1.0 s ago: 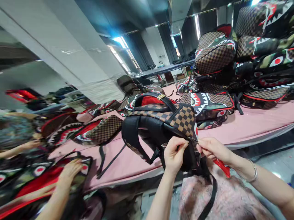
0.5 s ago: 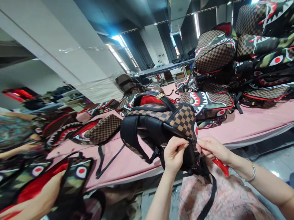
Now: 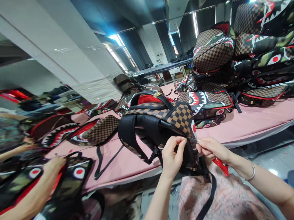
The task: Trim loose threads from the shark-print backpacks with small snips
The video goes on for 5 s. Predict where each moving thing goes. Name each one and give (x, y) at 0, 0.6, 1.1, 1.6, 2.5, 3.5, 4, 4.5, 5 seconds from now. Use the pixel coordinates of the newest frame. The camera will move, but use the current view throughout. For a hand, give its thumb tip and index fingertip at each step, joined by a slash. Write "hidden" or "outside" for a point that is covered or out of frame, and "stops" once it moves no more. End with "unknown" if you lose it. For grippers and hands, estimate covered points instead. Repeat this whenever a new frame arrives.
checkered camo shark-print backpack: (159, 130) (159, 131) (157, 139) (158, 141) (152, 142) (145, 151) (138, 174) (135, 190) (134, 185)
small red-handled thread snips: (212, 156) (210, 156) (191, 131) (173, 129) (176, 136) (142, 128) (135, 157) (133, 165) (113, 157)
left hand: (185, 143)/(186, 143) (186, 143)/(186, 145) (158, 126)/(156, 122) (156, 123)/(156, 129) (89, 127)/(112, 128) (176, 147)/(176, 143) (91, 168)/(98, 156) (101, 181)/(103, 171) (110, 164)/(105, 156)
right hand: (197, 140)/(201, 151) (196, 140)/(199, 151) (189, 135)/(189, 128) (174, 134)/(176, 131) (173, 147)/(176, 131) (138, 131)/(136, 126) (137, 158)/(132, 163) (136, 165)/(133, 169) (106, 165)/(123, 150)

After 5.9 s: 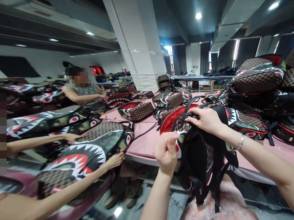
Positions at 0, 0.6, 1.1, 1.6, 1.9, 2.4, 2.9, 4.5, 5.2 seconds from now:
checkered camo shark-print backpack: (198, 144) (203, 146) (218, 139) (217, 138) (217, 138) (216, 138) (213, 129) (212, 130) (199, 140)
small red-handled thread snips: (191, 116) (199, 109) (214, 125) (226, 120) (218, 126) (220, 124) (219, 136) (209, 134) (239, 165)
left hand: (173, 136)/(178, 135) (198, 141)/(198, 136) (210, 130)/(206, 127) (209, 127)/(206, 123) (210, 127)/(206, 124) (207, 125)/(204, 122) (201, 128)/(200, 120) (199, 128)/(199, 128) (171, 140)/(167, 141)
right hand: (186, 119)/(189, 113) (195, 110)/(197, 106) (217, 126)/(211, 124) (227, 125)/(227, 118) (220, 131)/(220, 125) (222, 128)/(223, 125) (218, 141)/(218, 137) (211, 135)/(208, 134) (235, 161)/(234, 157)

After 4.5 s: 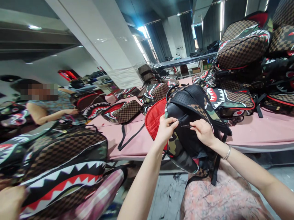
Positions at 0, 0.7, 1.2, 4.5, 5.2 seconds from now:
checkered camo shark-print backpack: (186, 125) (175, 138) hidden (163, 114) (163, 114)
checkered camo shark-print backpack: (227, 100) (227, 100) (227, 100) (215, 132) (215, 132)
small red-handled thread snips: (189, 126) (225, 148) (249, 152) hidden (256, 177)
left hand: (178, 122)/(178, 122) (148, 142)/(147, 142) unknown
right hand: (192, 128)/(189, 126) (221, 146)/(220, 142) (242, 148)/(243, 145) unknown

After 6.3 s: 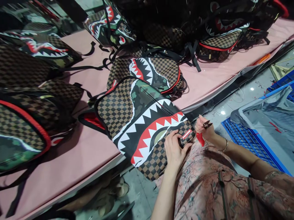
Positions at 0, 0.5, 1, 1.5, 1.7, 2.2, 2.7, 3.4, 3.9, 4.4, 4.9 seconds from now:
checkered camo shark-print backpack: (140, 125) (141, 125) (141, 125) (139, 125) (139, 126) (136, 127) (136, 129) (132, 130) (133, 130) (130, 132) (130, 126)
small red-handled thread snips: (205, 126) (203, 122) (195, 127) (198, 126) (194, 129) (190, 132) (187, 137) (198, 140) (192, 142) (202, 122) (198, 121)
left hand: (191, 143)/(182, 137) (193, 131)/(193, 130) (188, 130)/(189, 132) (174, 137)/(171, 133) (179, 140)/(179, 141) (179, 141)/(180, 143) (177, 143)/(179, 141) (180, 142)/(182, 139) (181, 143)/(182, 141) (183, 142)/(186, 134) (194, 156)/(195, 159)
right hand: (197, 117)/(201, 129) (204, 125)/(203, 121) (199, 127)/(195, 125) (201, 126)/(198, 125) (198, 127)/(195, 127) (194, 132)/(192, 130) (191, 136)/(190, 134) (196, 144)/(197, 140) (192, 145)/(191, 142) (199, 127)/(199, 124) (199, 124)/(199, 121)

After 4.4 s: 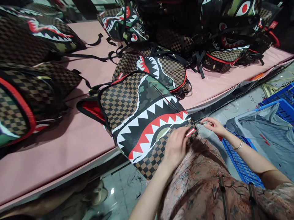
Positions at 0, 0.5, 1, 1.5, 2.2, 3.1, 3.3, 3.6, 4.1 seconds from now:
small red-handled thread snips: (205, 123) (201, 121) (202, 122) (202, 121) (200, 121) (198, 121) (199, 122) (195, 125) (197, 124)
left hand: (188, 139)/(191, 131) (198, 154)/(197, 158) (178, 149)/(180, 134) (178, 148)/(180, 134) (180, 147)/(178, 135) stops
right hand: (203, 127)/(202, 125) (203, 124)/(202, 122) (202, 124)/(203, 123) (200, 125)/(202, 123) (198, 126)/(199, 124) (195, 127)/(197, 125) (196, 128)/(197, 126) (193, 130)/(195, 128) (193, 130)/(195, 128)

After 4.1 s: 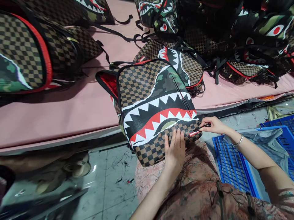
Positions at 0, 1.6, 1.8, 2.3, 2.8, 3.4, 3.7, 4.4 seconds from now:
checkered camo shark-print backpack: (156, 109) (176, 114) (172, 116) (165, 116) (165, 118) (163, 117) (164, 115) (165, 117)
small red-handled thread snips: (204, 126) (218, 113) (218, 115) (179, 125) (164, 126) (155, 144) (154, 143) (124, 109)
left hand: (183, 144)/(184, 132) (169, 166)/(171, 162) (159, 178)/(165, 173) (122, 152)/(120, 140) (148, 155)/(145, 141) (153, 152)/(150, 139) (152, 153)/(149, 141) (142, 141)/(125, 131)
right hand: (199, 131)/(200, 129) (211, 115)/(204, 120) (213, 114)/(209, 116) (180, 130)/(179, 124) (163, 130)/(161, 124) (159, 145)/(156, 141) (157, 145)/(154, 143) (125, 119)/(132, 116)

